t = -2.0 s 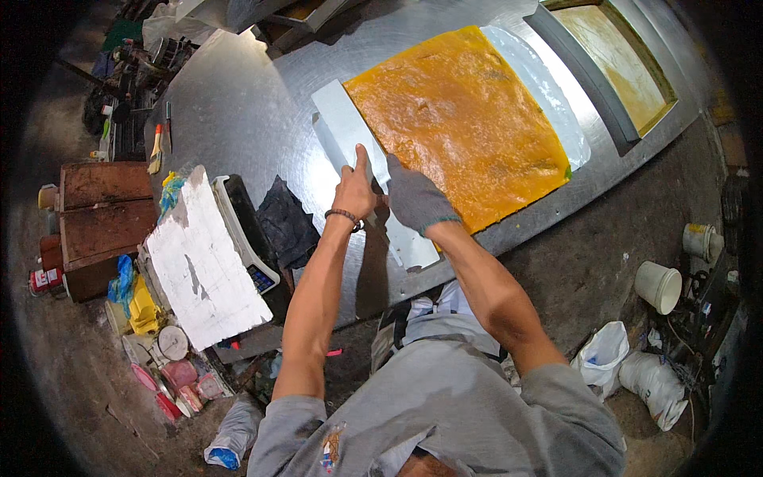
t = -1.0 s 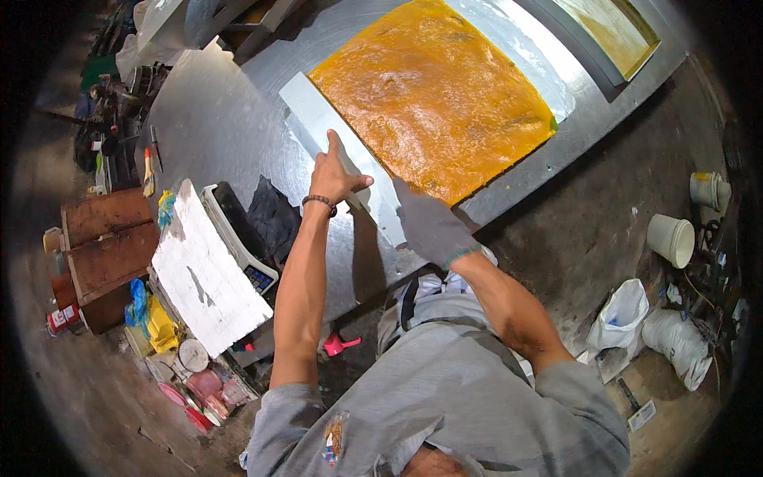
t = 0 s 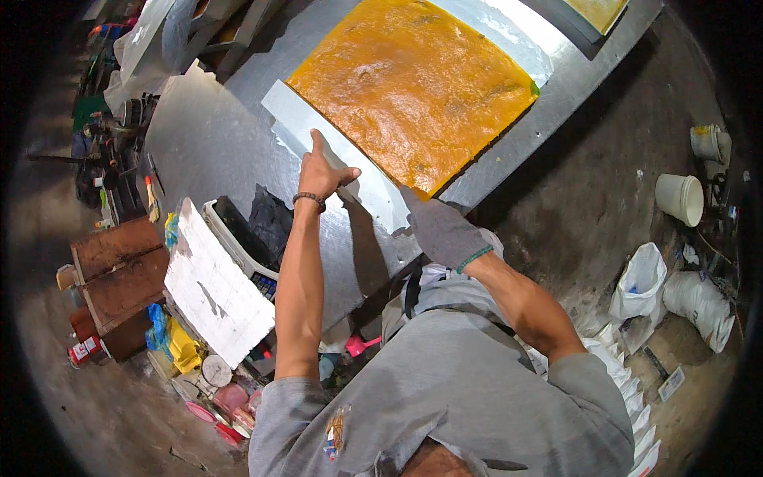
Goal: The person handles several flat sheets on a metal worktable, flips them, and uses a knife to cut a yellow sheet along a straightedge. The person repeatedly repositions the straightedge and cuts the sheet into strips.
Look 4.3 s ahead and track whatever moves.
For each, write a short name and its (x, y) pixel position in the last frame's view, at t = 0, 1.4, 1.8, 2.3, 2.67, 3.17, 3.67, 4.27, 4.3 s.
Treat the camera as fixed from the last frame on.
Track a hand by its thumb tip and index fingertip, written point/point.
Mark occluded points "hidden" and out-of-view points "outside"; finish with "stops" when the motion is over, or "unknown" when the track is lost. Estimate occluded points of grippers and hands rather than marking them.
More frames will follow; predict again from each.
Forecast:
pale metal straightedge: (343, 155) (342, 156) (342, 157) (342, 155) (345, 151) (358, 123) (366, 120) stops
long knife with black handle: (395, 182) (432, 217) (434, 220) (476, 258) (407, 162) (450, 132) stops
left hand: (358, 176)/(311, 134) (353, 172)/(308, 131) (353, 171)/(309, 132) (356, 170)/(312, 132) (359, 139)/(302, 125) (384, 115)/(324, 105) (392, 111)/(335, 103) stops
right hand: (419, 223)/(410, 189) (457, 265)/(446, 228) (458, 261)/(447, 229) (501, 310)/(504, 282) (418, 225)/(434, 216) (437, 201)/(445, 196) (449, 192)/(457, 184) stops

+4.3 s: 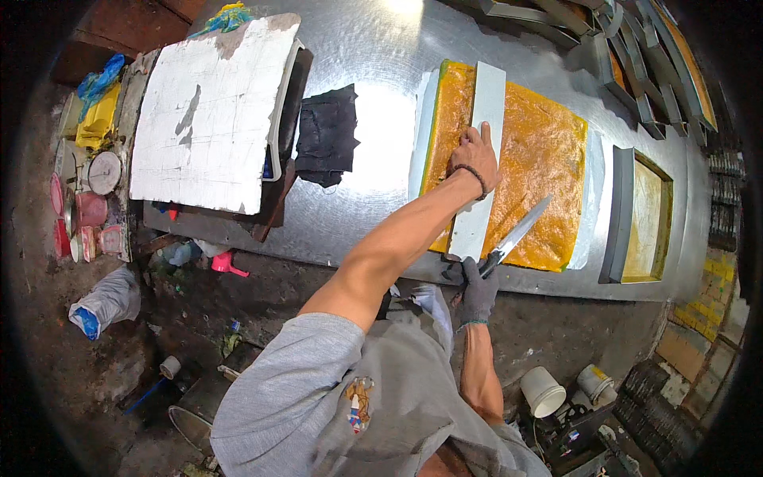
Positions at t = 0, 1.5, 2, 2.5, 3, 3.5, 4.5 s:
pale metal straightedge: (482, 161) (477, 156) (468, 153) (468, 153) (467, 153) stops
long knife with black handle: (516, 235) (525, 169) (502, 104) (505, 99) (500, 113) (500, 115) (494, 154)
left hand: (499, 177)/(477, 124) (482, 180)/(473, 119) (464, 176)/(470, 119) (466, 185)/(470, 119) (460, 180)/(468, 119) (456, 174)/(467, 118) (455, 176)/(466, 114)
right hand: (470, 258)/(476, 262) (507, 221)/(526, 197) (491, 137)/(504, 119) (490, 131)/(503, 114) (492, 149)/(499, 133) (489, 155)/(498, 136) (482, 191)/(493, 174)

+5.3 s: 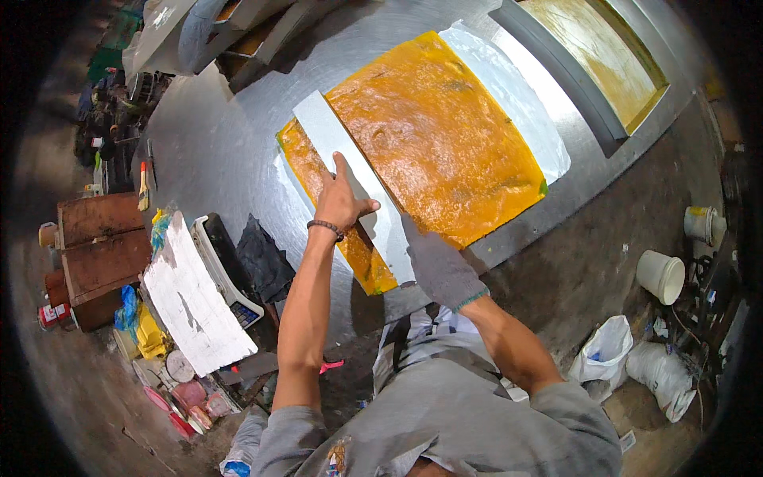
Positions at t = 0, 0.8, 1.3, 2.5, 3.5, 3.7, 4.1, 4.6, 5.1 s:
pale metal straightedge: (360, 187) (363, 188) (362, 188) (362, 189) (369, 185) (370, 182) (362, 191) (397, 164) (404, 159)
long knife with black handle: (397, 205) (419, 240) (425, 250) (443, 279) (491, 320) (482, 246) (425, 214) (487, 196) (499, 192)
left hand: (375, 208)/(333, 154) (372, 207)/(330, 152) (370, 204)/(329, 149) (369, 198)/(328, 150) (376, 194)/(337, 148) (379, 187)/(334, 145) (376, 175)/(322, 149) (417, 158)/(359, 132) (426, 153)/(370, 131)
right hand: (411, 246)/(408, 213) (434, 282)/(430, 246) (440, 297)/(436, 257) (454, 327)/(451, 291) (487, 363)/(498, 337) (475, 310)/(486, 293) (420, 273)/(434, 266) (459, 251)/(467, 253) (476, 242)/(483, 241)

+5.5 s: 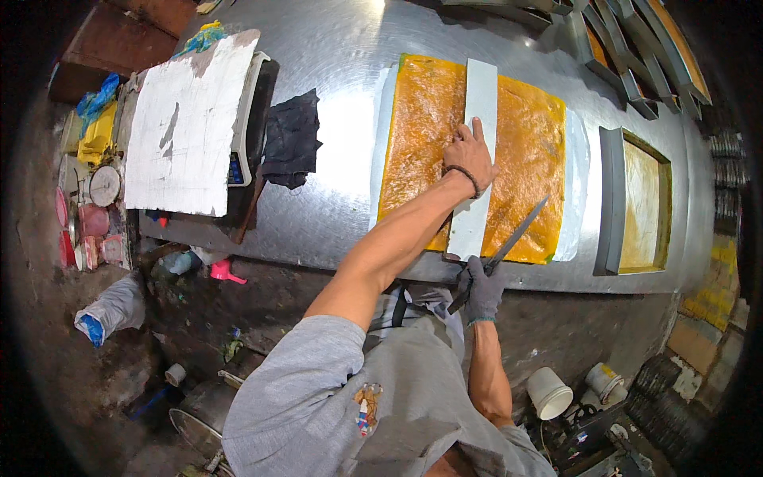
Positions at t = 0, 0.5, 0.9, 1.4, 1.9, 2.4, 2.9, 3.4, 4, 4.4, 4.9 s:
long knife with black handle: (516, 235) (518, 236) (519, 238) (523, 239) (521, 236) (522, 226) (513, 127) (518, 94) (519, 96) (509, 108) (495, 97)
left hand: (495, 169)/(470, 120) (498, 170)/(471, 121) (497, 172)/(472, 119) (490, 169)/(472, 117) (490, 170)/(474, 119) (484, 172)/(470, 119) (476, 175)/(464, 121) (480, 179)/(471, 124) (482, 179)/(472, 124) (476, 180)/(475, 124) (466, 179)/(472, 123)
right hand: (473, 259)/(476, 264) (476, 258)/(479, 264) (477, 257)/(479, 263) (481, 257)/(483, 262) (479, 255)/(479, 263) (495, 259)/(502, 254) (498, 166)/(514, 150) (496, 138)/(503, 124) (498, 137)/(505, 123) (502, 144)/(512, 128) (486, 127)/(494, 114)

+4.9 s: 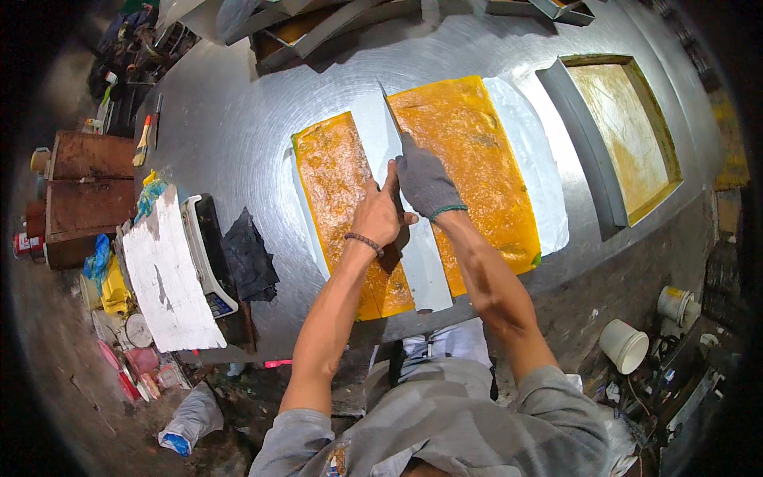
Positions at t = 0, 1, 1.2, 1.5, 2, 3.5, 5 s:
long knife with black handle: (396, 123) (398, 136) (400, 141) (402, 145) (412, 181) (437, 250) (450, 309)
left hand: (412, 223)/(390, 163) (407, 224)/(390, 162) (405, 223)/(388, 162) (402, 220)/(388, 159) (399, 221)/(384, 160) (393, 213)/(376, 156) (392, 209)/(375, 153)
right hand: (402, 162)/(408, 139) (406, 171)/(410, 163) (408, 178)/(411, 165) (411, 184)/(414, 168) (418, 217)/(421, 196) (439, 283)/(442, 256) (452, 345)/(456, 318)

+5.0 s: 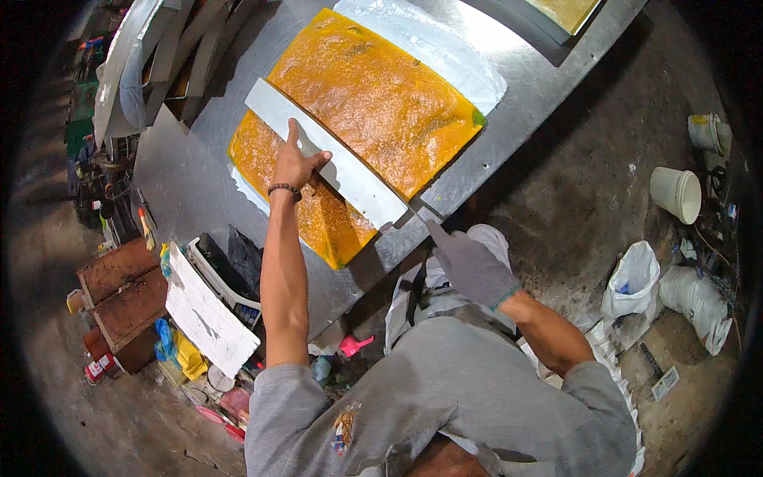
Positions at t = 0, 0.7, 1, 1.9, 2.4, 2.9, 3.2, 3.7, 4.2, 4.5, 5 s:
long knife with black handle: (420, 215) (428, 222) (429, 216) (522, 192) (528, 171) (525, 165) (526, 167) (523, 168) (556, 162) (552, 142) (558, 150)
left hand: (329, 155)/(291, 121) (330, 158)/(290, 123) (330, 154)/(290, 119) (400, 80)/(417, 61) (398, 93)/(411, 67) (426, 98)/(426, 72) (423, 88)/(409, 60) (426, 98)/(410, 67) (473, 137)/(444, 96) (511, 229)/(525, 198) (512, 232)/(520, 222)
right hand: (440, 252)/(433, 222) (450, 261)/(441, 231) (447, 254)/(441, 222) (540, 253)/(540, 224) (548, 230)/(547, 202) (544, 228)/(545, 201) (541, 231)/(543, 204) (535, 233)/(540, 205) (548, 234)/(557, 202) (538, 232)/(550, 199) (537, 234)/(551, 203)

